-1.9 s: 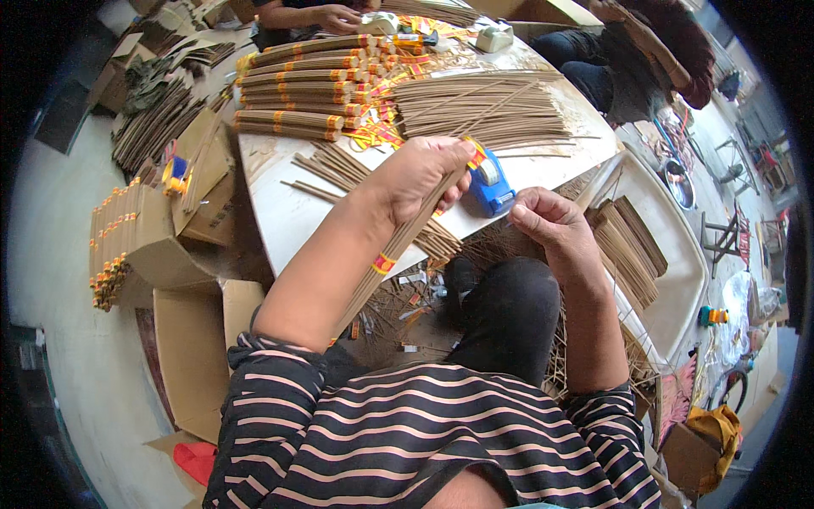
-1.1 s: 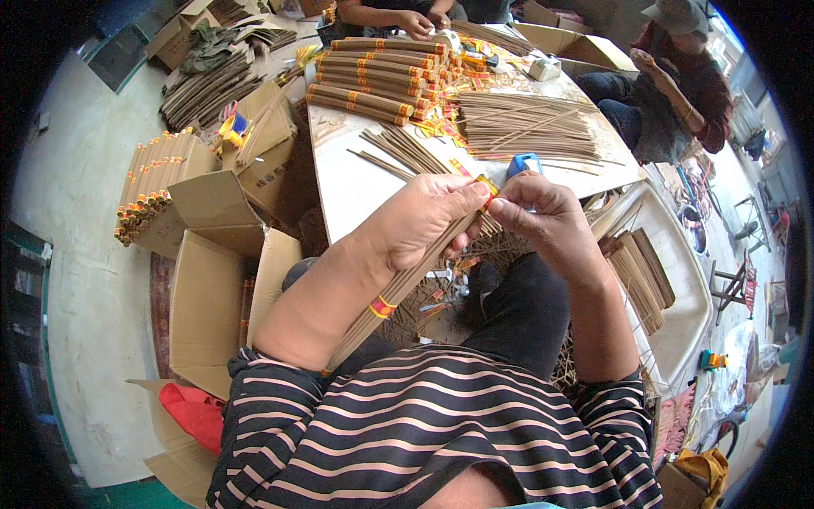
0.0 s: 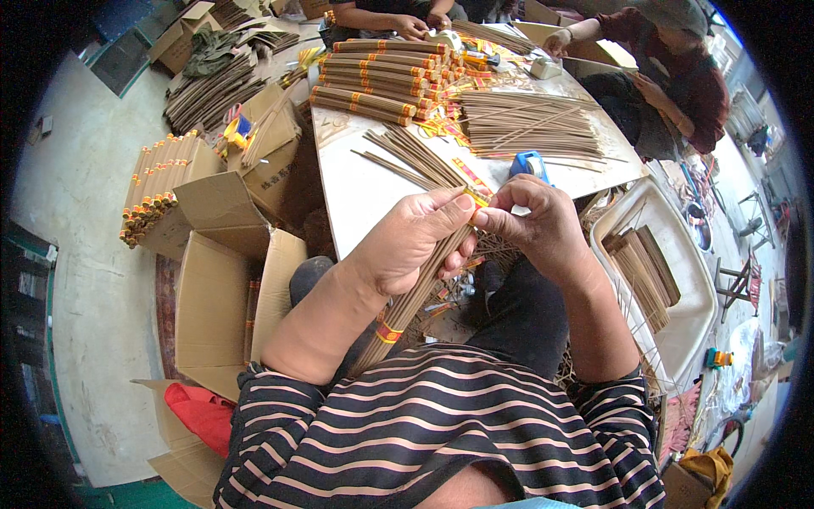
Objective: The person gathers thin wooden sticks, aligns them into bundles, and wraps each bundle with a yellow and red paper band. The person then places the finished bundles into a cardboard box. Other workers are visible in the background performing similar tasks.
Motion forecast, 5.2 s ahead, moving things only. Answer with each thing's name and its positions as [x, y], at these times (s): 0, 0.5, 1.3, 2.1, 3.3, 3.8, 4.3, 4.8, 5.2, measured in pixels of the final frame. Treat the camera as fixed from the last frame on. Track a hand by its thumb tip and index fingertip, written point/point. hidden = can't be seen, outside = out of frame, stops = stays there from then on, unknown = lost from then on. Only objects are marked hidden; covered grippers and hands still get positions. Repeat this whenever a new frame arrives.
stick bundle with yellow and red bands: [413, 295] [424, 288] [418, 281] [419, 274] [370, 195] [336, 202] [316, 198] [314, 200] [306, 198]
left hand: [464, 198]/[483, 208] [456, 194]/[486, 177] [445, 186]/[479, 175] [439, 162]/[469, 190] [305, 85]/[306, 103] [316, 147]/[340, 157] [308, 157]/[312, 177] [298, 168]/[315, 168] [320, 183]/[314, 186]
right hand: [476, 221]/[499, 212] [474, 227]/[479, 210] [478, 194]/[457, 194] [469, 171]/[462, 164] [404, 265]/[415, 260] [373, 256]/[379, 268] [374, 280]/[385, 277] [361, 293]/[372, 293] [359, 290]/[365, 282]

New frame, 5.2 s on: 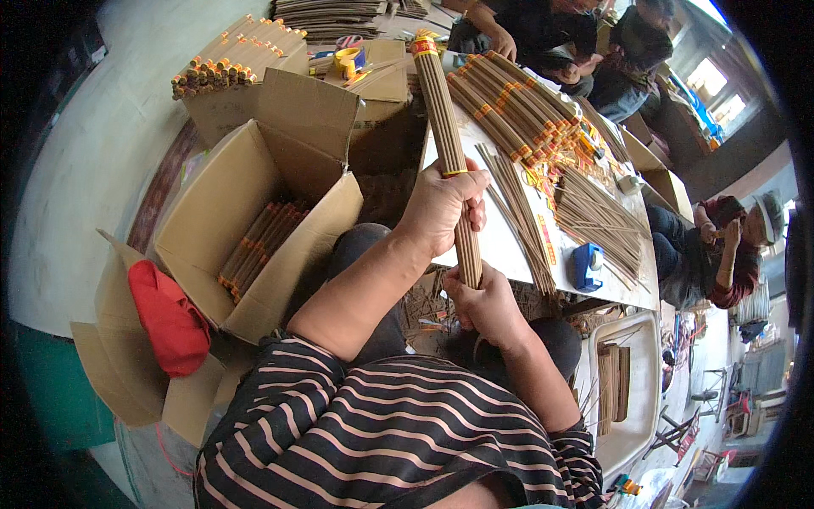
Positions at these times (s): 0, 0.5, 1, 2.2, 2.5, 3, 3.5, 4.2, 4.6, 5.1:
stick bundle with yellow and red bands: [455, 176] [399, 159] [335, 147] [284, 260] [285, 260] [279, 262] [279, 263] hidden hidden hidden
left hand: [487, 175]/[476, 173] [428, 152]/[422, 156] [346, 106]/[346, 122] [282, 269]/[285, 262] [281, 270]/[286, 266] [278, 271]/[282, 264] [278, 269]/[278, 267] [336, 150]/[342, 149] [480, 178]/[485, 177] [489, 199]/[491, 200]
right hand: [444, 284]/[448, 280] [396, 287]/[400, 287] [358, 272]/[360, 246] [423, 251]/[429, 254] [421, 249]/[429, 254] [426, 255]/[432, 259] [435, 253]/[437, 255] [478, 274]/[477, 271] [538, 291]/[538, 285] [587, 255]/[588, 250]

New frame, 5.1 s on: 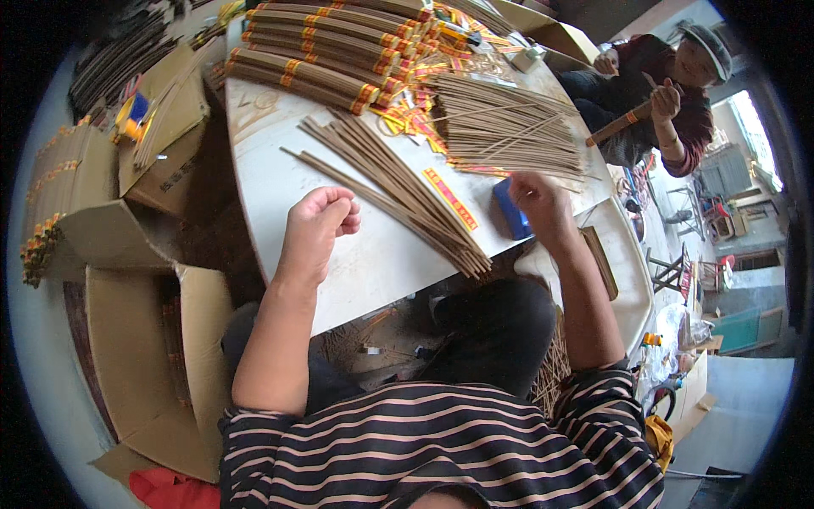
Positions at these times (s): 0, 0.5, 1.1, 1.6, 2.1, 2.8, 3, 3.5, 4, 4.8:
bunch of loose wooden sticks: hidden [507, 130] [504, 127] [511, 123] [517, 120] [533, 114] [554, 118] [472, 169] [321, 240] [325, 269]
left hand: [348, 201]/[354, 197] [362, 201]/[368, 203] [368, 206]/[375, 208] [370, 208]/[378, 209] [371, 208]/[378, 209] [368, 206]/[375, 208] [368, 208]/[375, 210] [385, 219]/[399, 176] [283, 177]/[281, 166] [282, 179]/[286, 183]
right hand: [518, 193]/[517, 183] [536, 161]/[525, 129] [526, 148]/[521, 134] [525, 151]/[520, 140] [534, 136]/[530, 130] [547, 139]/[552, 125] [562, 131]/[565, 117] [440, 181]/[467, 201] [352, 300]/[359, 276] [346, 335]/[349, 321]

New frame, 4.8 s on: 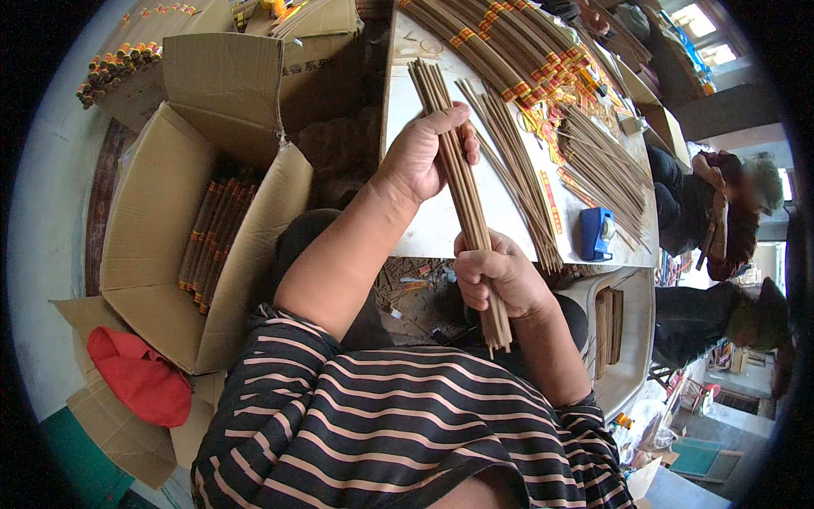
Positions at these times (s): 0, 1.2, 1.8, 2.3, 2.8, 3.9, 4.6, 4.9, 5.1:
bunch of loose wooden sticks: [464, 197] [476, 196] [484, 195] [488, 197] [486, 197] [473, 187] [450, 209] [466, 232] [473, 225]
single thin wooden stick: hidden hidden hidden hidden hidden [542, 180] [637, 384] hidden hidden
left hand: [465, 108]/[462, 114] [465, 150]/[494, 113] [487, 158]/[504, 135] [486, 160]/[512, 150] [494, 167]/[516, 138] [484, 139]/[495, 122] [463, 145]/[477, 127] [486, 182]/[489, 158] [494, 193]/[504, 169]
right hand: [459, 261]/[459, 252] [486, 270]/[458, 256] [499, 242]/[466, 237] [501, 231]/[471, 240] [507, 227]/[469, 247] [592, 94]/[588, 90] [647, 361]/[649, 355] [609, 384]/[613, 379] [599, 304]/[602, 293]

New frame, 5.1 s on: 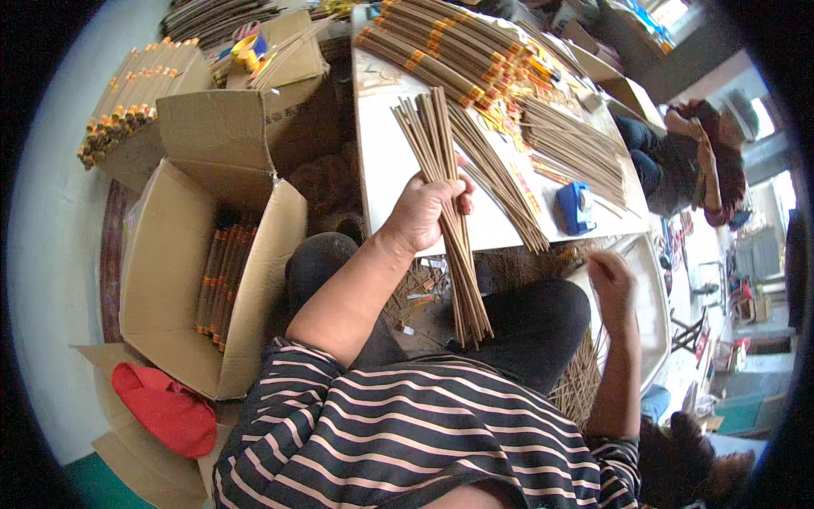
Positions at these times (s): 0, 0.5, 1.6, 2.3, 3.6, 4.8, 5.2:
bunch of loose wooden sticks: [452, 219] [443, 204] [441, 209] [443, 205] [436, 204] [436, 209] [447, 207]
left hand: [462, 186]/[468, 164] [459, 182]/[463, 173] [453, 191]/[465, 175] [463, 192]/[467, 186] [438, 158]/[453, 160] [446, 178]/[450, 149] [465, 187]/[463, 153]
right hand: [592, 269]/[592, 259] [443, 154]/[442, 148] [441, 146]/[442, 148] [431, 113]/[456, 123] [446, 95]/[447, 112] [629, 296]/[631, 296] [485, 137]/[490, 142]

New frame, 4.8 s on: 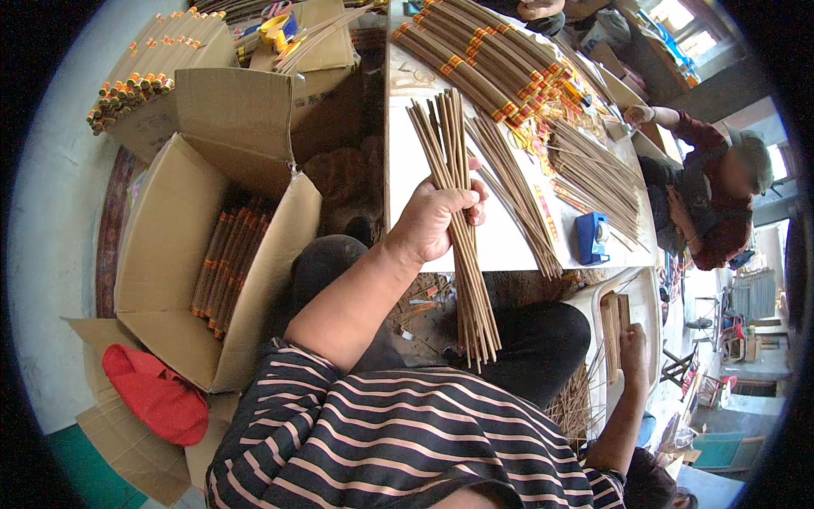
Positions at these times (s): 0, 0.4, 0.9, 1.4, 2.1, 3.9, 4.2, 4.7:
bunch of loose wooden sticks: [459, 227] [470, 226] [467, 218] [459, 221] [457, 230] [543, 160] [540, 160] [535, 163]
single thin wooden stick: hidden hidden hidden [487, 198] [633, 338] hidden hidden hidden
left hand: [473, 198]/[480, 167] [491, 208]/[492, 172] [493, 197]/[489, 193] [474, 177]/[481, 164] [463, 175]/[468, 165] [596, 171]/[579, 137] [597, 153]/[578, 136] [607, 141]/[588, 126]
right hand: [627, 328]/[629, 328] [517, 161]/[521, 165] [485, 124]/[492, 138] [547, 82]/[536, 90] [646, 312]/[646, 315] [483, 191]/[490, 172] [482, 199]/[482, 174] [478, 209]/[483, 205]

